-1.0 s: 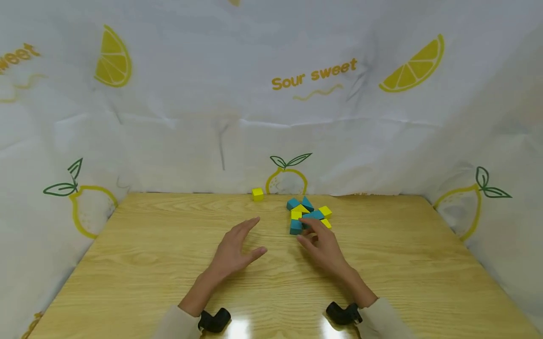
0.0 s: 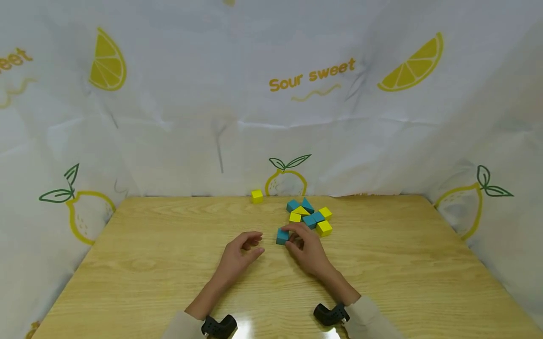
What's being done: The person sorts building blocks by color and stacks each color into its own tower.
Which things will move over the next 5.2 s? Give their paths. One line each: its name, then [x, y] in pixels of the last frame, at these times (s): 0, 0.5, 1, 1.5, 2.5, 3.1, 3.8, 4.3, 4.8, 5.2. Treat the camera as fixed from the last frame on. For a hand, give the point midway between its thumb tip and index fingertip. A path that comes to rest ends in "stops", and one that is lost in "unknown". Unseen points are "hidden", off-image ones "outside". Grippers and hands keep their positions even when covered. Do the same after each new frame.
teal cube block: [283, 236] [269, 245] [268, 245] [268, 245] [268, 243] [267, 242] [265, 244] [263, 246] [259, 249] [260, 249]
right hand: [290, 237] [279, 246] [278, 245] [276, 246] [276, 245] [275, 242] [275, 244] [307, 227] stops

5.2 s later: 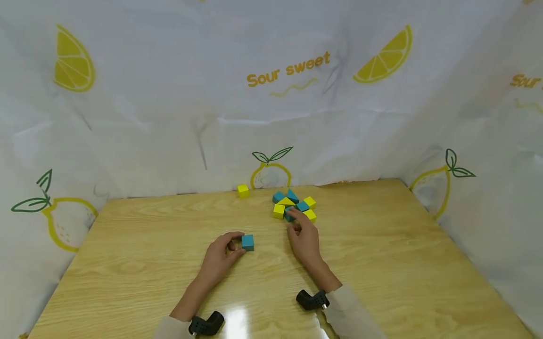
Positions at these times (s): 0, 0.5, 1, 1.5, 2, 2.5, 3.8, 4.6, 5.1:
teal cube block: [289, 214] [287, 219] [284, 220] [277, 226] [267, 236] [262, 240] stops
right hand: [294, 218] [294, 218] [292, 221] [285, 226] [275, 236] [270, 241] [268, 242] [285, 222] [309, 208]

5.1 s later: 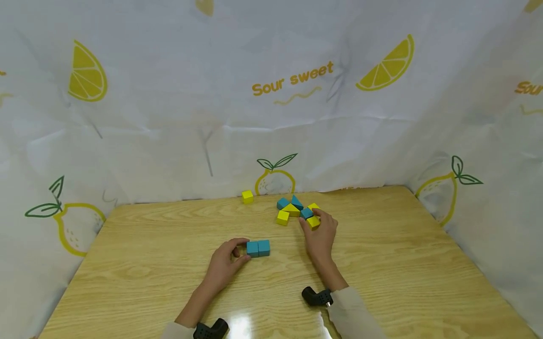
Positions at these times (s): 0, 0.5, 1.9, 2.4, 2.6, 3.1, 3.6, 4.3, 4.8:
teal cube block: [307, 214] [307, 214] [304, 208] [293, 212] [289, 212] [279, 219] [266, 228] [256, 240] [253, 243]
right hand: [313, 215] [313, 216] [312, 211] [301, 213] [297, 214] [287, 220] [275, 229] [265, 239] [261, 243]

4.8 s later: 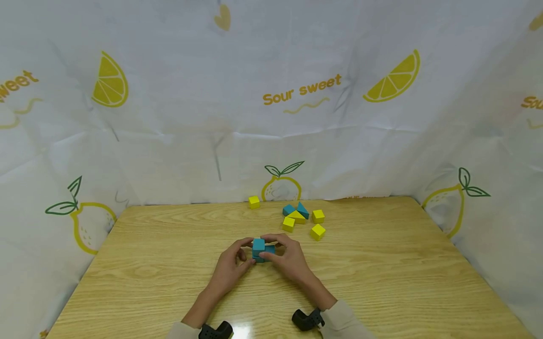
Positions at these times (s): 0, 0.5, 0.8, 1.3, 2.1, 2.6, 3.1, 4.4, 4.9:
right hand: [267, 247] [266, 248] [266, 248] [266, 248] [266, 248] [280, 233] [295, 213] stops

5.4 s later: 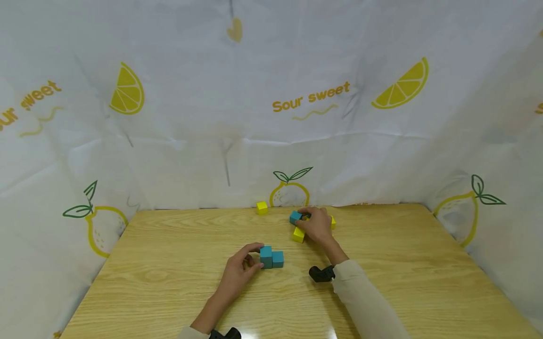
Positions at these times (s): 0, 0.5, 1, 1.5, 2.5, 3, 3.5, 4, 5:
teal cube block: [295, 218] [298, 215] [295, 223] [287, 240] [279, 253] stops
right hand: [303, 217] [306, 215] [304, 223] [297, 241] [286, 254] [286, 255] [287, 254] [287, 253] [290, 245]

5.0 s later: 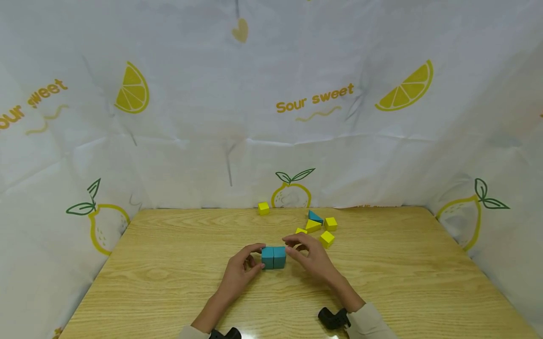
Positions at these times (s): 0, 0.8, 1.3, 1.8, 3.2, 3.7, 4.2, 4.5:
teal triangular block: [315, 217] [315, 217] [314, 215] [313, 216] [307, 219] [304, 219] [304, 216] [301, 215]
right hand: [292, 246] [309, 225] [320, 218] [322, 218] [313, 218] stops

